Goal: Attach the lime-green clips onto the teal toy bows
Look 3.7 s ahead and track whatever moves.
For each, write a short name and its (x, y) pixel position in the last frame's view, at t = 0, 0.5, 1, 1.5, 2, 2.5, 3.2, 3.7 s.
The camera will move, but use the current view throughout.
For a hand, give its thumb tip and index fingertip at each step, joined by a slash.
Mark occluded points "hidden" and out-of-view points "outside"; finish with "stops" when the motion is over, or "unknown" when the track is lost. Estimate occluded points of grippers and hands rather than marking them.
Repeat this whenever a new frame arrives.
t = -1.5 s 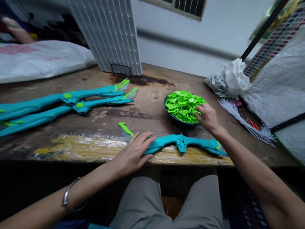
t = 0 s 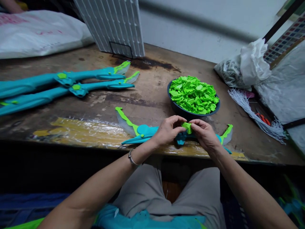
lime-green clip: (187, 128) (183, 122) (183, 124) (183, 131) (180, 132) (180, 133) (180, 133) hidden
left hand: (184, 128)/(186, 123) (186, 124)/(180, 122) (183, 127)/(182, 127) (176, 134)/(176, 132) (176, 134)/(176, 131) (177, 134)/(180, 129) stops
right hand: (191, 125)/(190, 124) (191, 126)/(191, 124) (183, 128)/(183, 127) (184, 135)/(184, 136) (180, 136)/(178, 136) (181, 135)/(180, 135) (182, 138)/(180, 137) (185, 141)/(177, 135)

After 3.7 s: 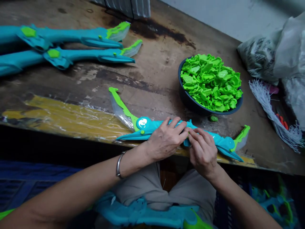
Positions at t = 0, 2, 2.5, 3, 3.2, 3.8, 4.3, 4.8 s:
teal toy bow with green tips: (188, 134) (204, 149) (196, 143) (193, 136) (206, 149) (202, 142) (182, 133) (181, 130)
lime-green clip: (214, 118) hidden hidden hidden hidden hidden (193, 139) (184, 125)
left hand: (184, 134)/(187, 128) (183, 138)/(187, 138) (180, 135)/(178, 137) (174, 132)/(176, 132) (169, 133)/(174, 135) (170, 131)/(174, 133) (170, 129)/(178, 127) (174, 132)/(177, 123)

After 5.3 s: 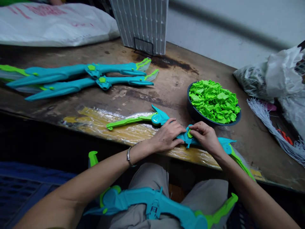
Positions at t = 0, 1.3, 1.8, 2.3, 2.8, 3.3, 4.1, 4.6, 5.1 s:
teal toy bow with green tips: (189, 137) (191, 137) (178, 128) (82, 49) (103, 80) stops
teal toy bow with green tips: (154, 205) (154, 205) (154, 205) (154, 205) (156, 207) (201, 162) (202, 143) (198, 143) (200, 145)
lime-green clip: (190, 134) (191, 134) (177, 126) hidden hidden hidden hidden hidden hidden
lime-green clip: hidden hidden hidden hidden hidden hidden (211, 111) (209, 130) (200, 140)
left hand: (184, 141)/(186, 133) (179, 140)/(189, 130) (161, 139)/(173, 113) (71, 52)/(69, 44) (102, 84)/(95, 70) (119, 110)/(125, 108) (188, 139)/(189, 137) (181, 137)/(183, 136) (193, 143)/(196, 139)
right hand: (190, 130)/(188, 129) (185, 170)/(174, 158) unknown

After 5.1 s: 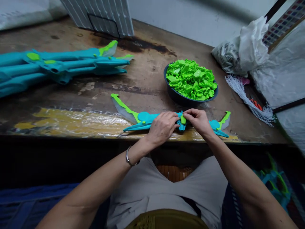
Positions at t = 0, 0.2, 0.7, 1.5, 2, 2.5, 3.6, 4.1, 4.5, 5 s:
teal toy bow with green tips: (182, 123) (181, 122) (179, 123) (185, 118) (186, 124) (190, 119) (177, 119) (172, 117) (168, 119) (171, 116)
lime-green clip: hidden hidden hidden hidden hidden hidden hidden hidden (179, 72) (181, 115)
left hand: (177, 123)/(179, 119) (178, 122)/(179, 119) (177, 120)/(180, 117) (175, 124)/(180, 119) (158, 122)/(161, 118) (153, 109)/(154, 111) (127, 116)/(130, 108) (154, 126)/(154, 128) (153, 126)/(153, 128) (163, 126)/(166, 126)
right hand: (183, 114)/(182, 115) (182, 115)/(181, 116) (184, 116)/(181, 118) (183, 129)/(179, 119) (200, 125)/(195, 121) (199, 124)/(200, 123) (190, 94)/(187, 97) (170, 81)/(173, 80) (178, 75)/(177, 70) (181, 113)/(181, 112)

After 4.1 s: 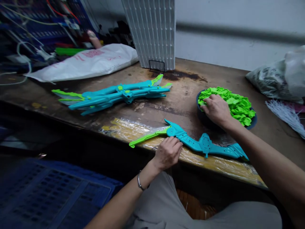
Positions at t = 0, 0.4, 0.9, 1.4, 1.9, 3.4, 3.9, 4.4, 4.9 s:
teal toy bow with green tips: (205, 144) (206, 145) (205, 144) (205, 144) (205, 144) (205, 142) (204, 150) (218, 165) (211, 166)
lime-green clip: hidden (211, 100) (212, 141) (207, 143) (206, 143) hidden (205, 148) (221, 163) (214, 165)
left hand: (183, 146)/(182, 147) (183, 146)/(181, 148) (193, 149)/(195, 149) (199, 150)/(202, 148) (199, 150)/(203, 147) (201, 151)/(207, 143) (193, 150)/(197, 145) (186, 175)/(191, 174) (161, 142)/(154, 136)
right hand: (202, 106)/(205, 105) (210, 102)/(210, 98) (212, 139)/(211, 137) (206, 138)/(204, 138) (206, 137)/(205, 139) (210, 145)/(204, 137) (215, 160)/(217, 155) (248, 184)/(236, 181) (228, 184)/(227, 178)

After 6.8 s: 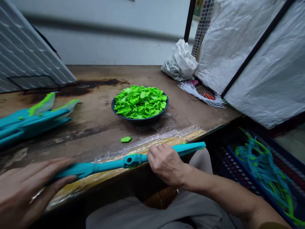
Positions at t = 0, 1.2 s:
teal toy bow with green tips: (132, 161) (119, 174)

